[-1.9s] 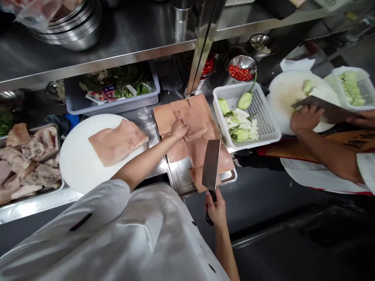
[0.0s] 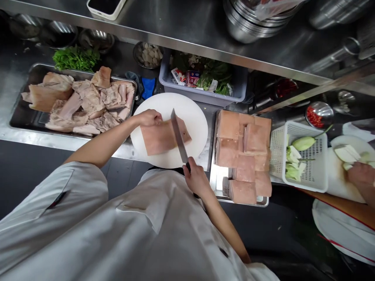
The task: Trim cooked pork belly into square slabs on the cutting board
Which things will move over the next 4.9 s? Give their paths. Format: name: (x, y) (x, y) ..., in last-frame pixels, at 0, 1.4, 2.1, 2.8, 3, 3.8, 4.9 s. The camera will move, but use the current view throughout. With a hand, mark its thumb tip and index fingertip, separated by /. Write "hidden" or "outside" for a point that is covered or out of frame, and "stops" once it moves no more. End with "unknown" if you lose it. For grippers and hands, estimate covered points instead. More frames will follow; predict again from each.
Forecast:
cleaver with black handle: (179, 142) (172, 143) (170, 140) (208, 154) (205, 156) (205, 149) (172, 139)
left hand: (159, 125)/(161, 124) (159, 124)/(166, 125) (157, 124)/(166, 124) (179, 127)/(179, 126) (175, 133)/(179, 129) (169, 133)/(174, 129) (147, 126)/(149, 122)
right hand: (185, 166)/(184, 164) (175, 167)/(176, 164) (175, 167)/(175, 164) (205, 173)/(207, 177) (203, 175)/(205, 179) (205, 168)/(207, 172) (179, 162)/(179, 160)

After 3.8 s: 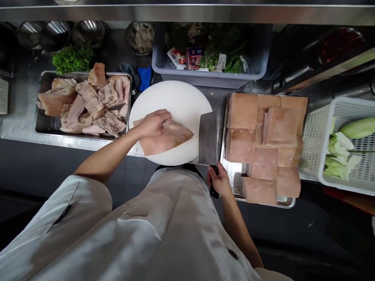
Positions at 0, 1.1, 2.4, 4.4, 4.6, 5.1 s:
cleaver with black handle: (209, 144) (168, 136) (201, 129) (199, 178) (198, 163) (213, 153)
large skin-on pork belly slab: (163, 136) (162, 130) (163, 110) (172, 125) (176, 125) (180, 144)
left hand: (164, 129)/(169, 124) (143, 124)/(145, 118) (142, 99)/(149, 101) (172, 155)/(176, 152) (172, 147)/(188, 141) (176, 142)/(185, 130)
right hand: (207, 166)/(211, 170) (176, 161)/(177, 159) (207, 146)/(213, 145) (190, 167)/(194, 161) (189, 158)/(195, 159) (222, 170)/(224, 166)

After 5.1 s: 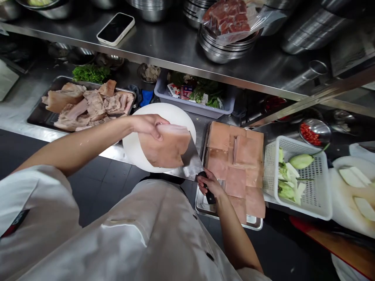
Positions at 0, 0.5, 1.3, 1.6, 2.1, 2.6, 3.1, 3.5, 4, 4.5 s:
cleaver with black handle: (192, 162) (187, 155) (162, 137) (145, 140) (143, 138) (142, 137) (139, 129) (142, 139) (141, 132) (137, 127)
large skin-on pork belly slab: (165, 145) (156, 138) (155, 138) (153, 134) stops
left hand: (162, 143)/(171, 137) (153, 126)/(155, 124) (149, 129)/(155, 121) (132, 125)/(134, 125) (140, 130)/(144, 131) (141, 131)/(145, 132) (140, 132)/(144, 133) (141, 134)/(144, 135) (141, 136)/(144, 137) (145, 147)/(146, 140)
right hand: (197, 177)/(200, 176) (187, 174)/(189, 175) (165, 159)/(166, 156) (150, 162)/(151, 159) (146, 160)/(148, 158) (143, 155)/(145, 151) (143, 149)/(145, 145) (144, 157)/(148, 153) (144, 152)/(147, 148) (141, 145)/(142, 140)

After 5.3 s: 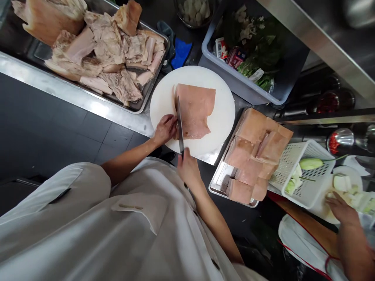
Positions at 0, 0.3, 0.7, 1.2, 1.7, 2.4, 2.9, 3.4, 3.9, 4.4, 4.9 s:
cleaver with black handle: (180, 126) (179, 129) (180, 130) (177, 105) (179, 104) (212, 118) (211, 111) (210, 112) (210, 112) (211, 108) (207, 99)
thin pale pork strip: (175, 105) (169, 105) (169, 114) (134, 75) (110, 49) (95, 47) stops
left hand: (174, 125)/(178, 120) (174, 127)/(174, 119) (171, 115)/(169, 105) (129, 80)/(124, 52) (102, 53)/(96, 35) (182, 101)/(186, 88) (188, 102)/(199, 95) (173, 70)/(179, 63) (195, 104)/(201, 94) stops
right hand: (180, 155)/(180, 151) (180, 156)/(179, 150) (180, 157)/(181, 152) (177, 129)/(179, 121) (177, 129)/(178, 129) (204, 144)/(209, 150) (211, 142)/(209, 139) (209, 140)/(207, 135) (209, 140)/(207, 134) (211, 130)/(207, 126) (207, 123)/(204, 119)

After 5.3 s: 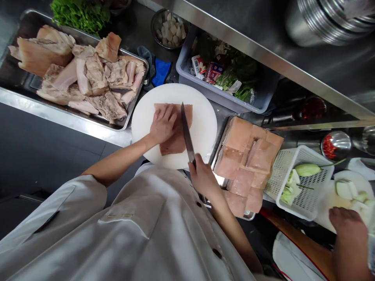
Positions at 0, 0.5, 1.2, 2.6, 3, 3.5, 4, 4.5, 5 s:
cleaver with black handle: (187, 137) (187, 142) (182, 116) (199, 176) (201, 167) (202, 162) (208, 155) (204, 145) (197, 132)
large skin-on pork belly slab: (172, 129) (172, 129) (172, 129) (172, 129) (172, 129) (171, 130) (187, 124) (174, 131) (171, 133)
pork strip with tan skin: hidden (188, 116) (188, 116) hidden (148, 74) (75, 80) stops
left hand: (177, 129)/(180, 114) (179, 144)/(178, 122) (179, 142)/(177, 122) unknown
right hand: (191, 160)/(190, 158) (189, 162)/(188, 159) (183, 142)/(183, 136) (199, 202)/(196, 199) (201, 191)/(199, 189) (201, 184)/(201, 186) (201, 177)/(200, 178) (202, 174)/(201, 169) (199, 164)/(198, 160)

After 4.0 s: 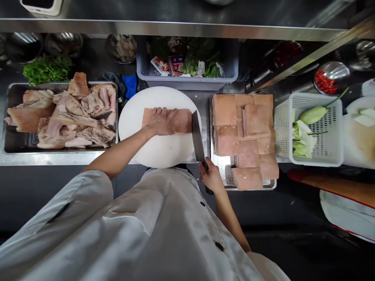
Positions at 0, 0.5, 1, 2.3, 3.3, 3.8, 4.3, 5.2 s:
cleaver with black handle: (198, 140) (189, 133) (176, 124) (173, 116) (209, 139) (205, 139) (197, 132) (141, 149)
large skin-on pork belly slab: (168, 121) (158, 132) (157, 135) stops
small narrow pork trimming: hidden hidden hidden (180, 119) (181, 125) (101, 111) (89, 120) (89, 120)
left hand: (174, 134)/(175, 110) (171, 143)/(169, 121) (175, 139)/(172, 121) (175, 138)/(172, 123) (182, 130)/(183, 128) (113, 93)/(108, 99) (114, 133)/(116, 131) (142, 155)/(148, 154)
right hand: (199, 164)/(199, 165) (198, 160)/(196, 157) (189, 152)/(189, 149) (183, 140)/(180, 132) (210, 160)/(213, 165) (209, 159)/(211, 162) (199, 153)/(202, 154) (147, 176)/(152, 174)

